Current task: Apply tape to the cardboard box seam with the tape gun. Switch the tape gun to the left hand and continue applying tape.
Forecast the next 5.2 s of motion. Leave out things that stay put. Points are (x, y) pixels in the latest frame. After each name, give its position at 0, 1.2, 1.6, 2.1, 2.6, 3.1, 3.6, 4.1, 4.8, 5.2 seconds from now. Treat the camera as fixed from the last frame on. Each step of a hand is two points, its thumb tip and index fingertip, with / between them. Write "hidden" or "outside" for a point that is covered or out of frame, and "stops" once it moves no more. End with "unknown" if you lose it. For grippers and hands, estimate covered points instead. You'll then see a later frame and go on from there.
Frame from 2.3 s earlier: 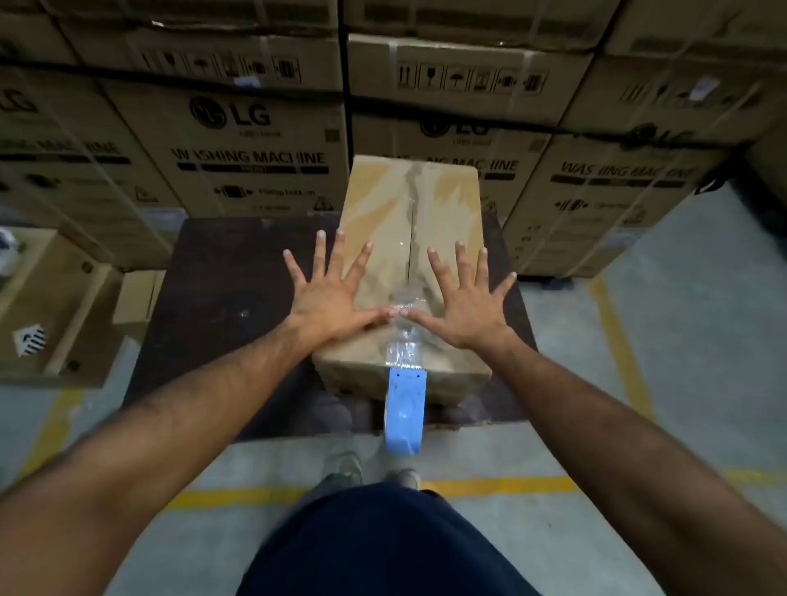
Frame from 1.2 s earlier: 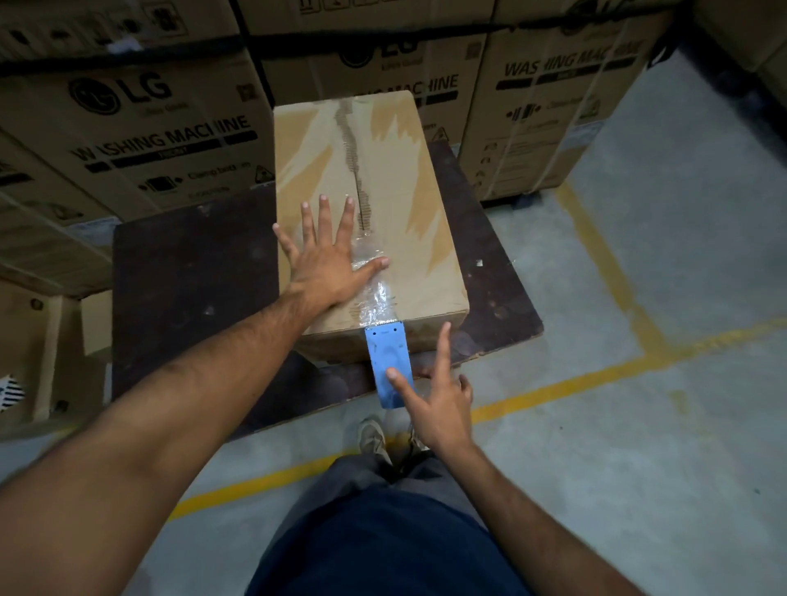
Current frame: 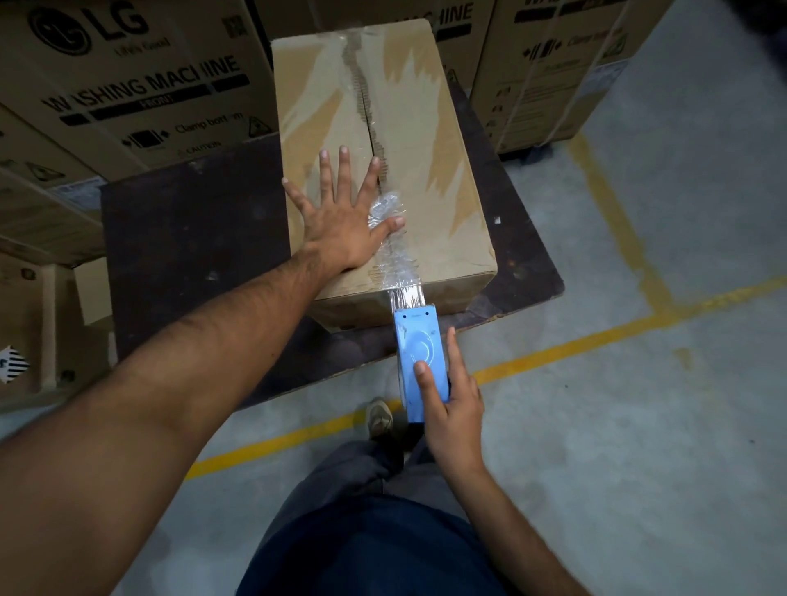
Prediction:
blue tape gun with clear tape roll: (421, 364) (409, 360) (418, 352) (414, 359) (409, 340) (387, 215) outside (358, 133) (354, 154) (355, 159)
left hand: (401, 214)/(370, 159) (401, 210)/(367, 154) (409, 287)/(394, 201) (410, 292)/(403, 211) (376, 319)/(367, 206) (362, 194)/(395, 201) outside (347, 97)/(357, 128) (342, 127)/(360, 168) (349, 133)/(361, 178)
right hand: (421, 365)/(452, 329) (415, 358)/(426, 319) (424, 350)/(434, 309) (421, 360)/(429, 320) (415, 340)/(419, 295) (414, 213)/(416, 161) outside (352, 65)/(354, 40) (335, 83)/(328, 74) (341, 84)/(338, 87)

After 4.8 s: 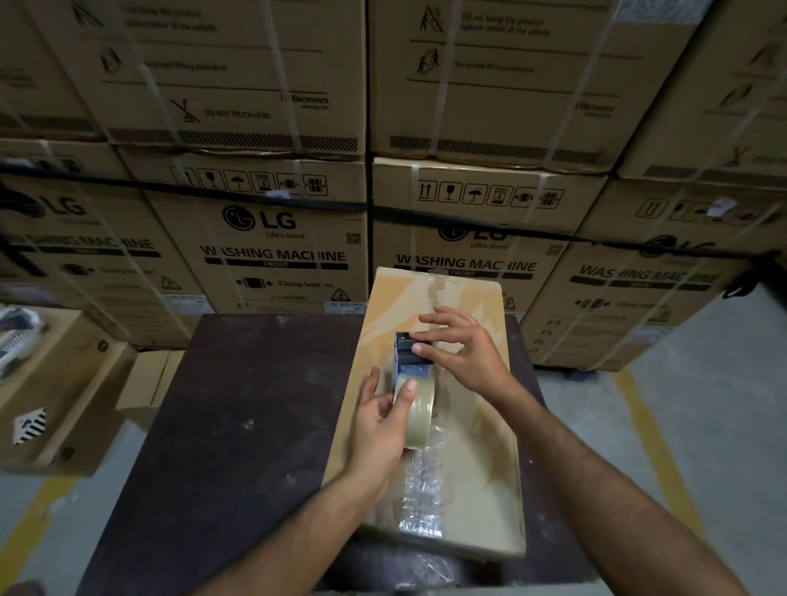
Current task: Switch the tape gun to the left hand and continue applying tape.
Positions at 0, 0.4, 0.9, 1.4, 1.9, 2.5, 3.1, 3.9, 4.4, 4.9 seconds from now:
blue tape gun with clear tape roll: (413, 391) (413, 396) (414, 395) (414, 388) (409, 372) stops
left hand: (411, 379)/(415, 408) (415, 386)/(414, 422) (423, 410)/(420, 407) (417, 423)/(415, 410) (419, 357)/(409, 384) (415, 316)/(412, 314) (410, 311)/(409, 315) (412, 314)/(412, 313) (418, 320)/(414, 318) (412, 321)/(410, 325)
right hand: (416, 344)/(412, 330) (420, 347)/(417, 343) (426, 327)/(429, 324) (426, 305)/(429, 306) (420, 299)/(424, 296) (417, 307)/(419, 300) (414, 320)/(411, 314) (412, 319)/(414, 315) (411, 320)/(415, 318) (420, 319)/(421, 322)

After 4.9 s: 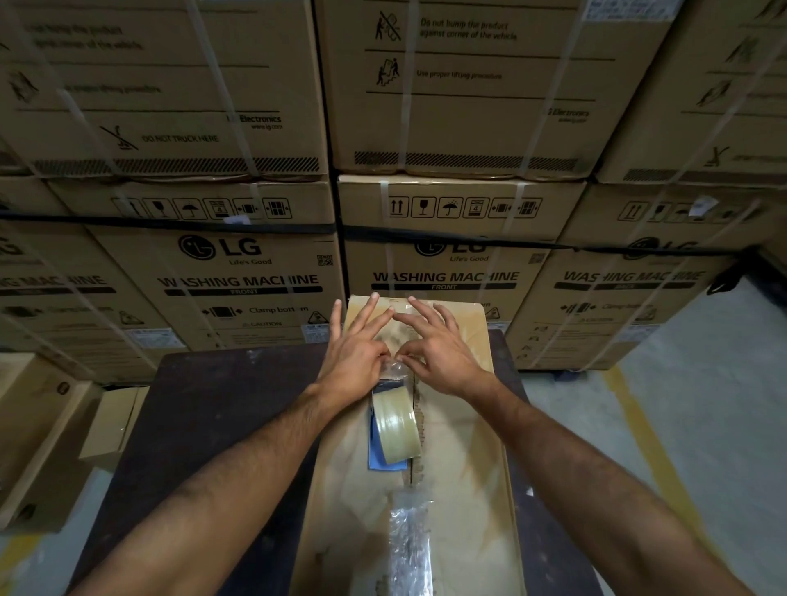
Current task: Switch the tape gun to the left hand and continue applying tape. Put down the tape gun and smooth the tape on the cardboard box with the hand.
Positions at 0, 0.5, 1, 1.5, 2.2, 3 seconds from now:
blue tape gun with clear tape roll: (392, 425) (392, 425) (391, 425) (505, 420) (533, 512) (547, 516)
left hand: (389, 360)/(387, 365) (363, 358)/(377, 335) (364, 428)/(349, 381) (380, 438)/(363, 393) stops
right hand: (398, 357)/(400, 359) (411, 348)/(401, 329) (365, 411)/(368, 362) (496, 414)/(492, 361) (526, 512)/(511, 470) (433, 445)/(448, 397)

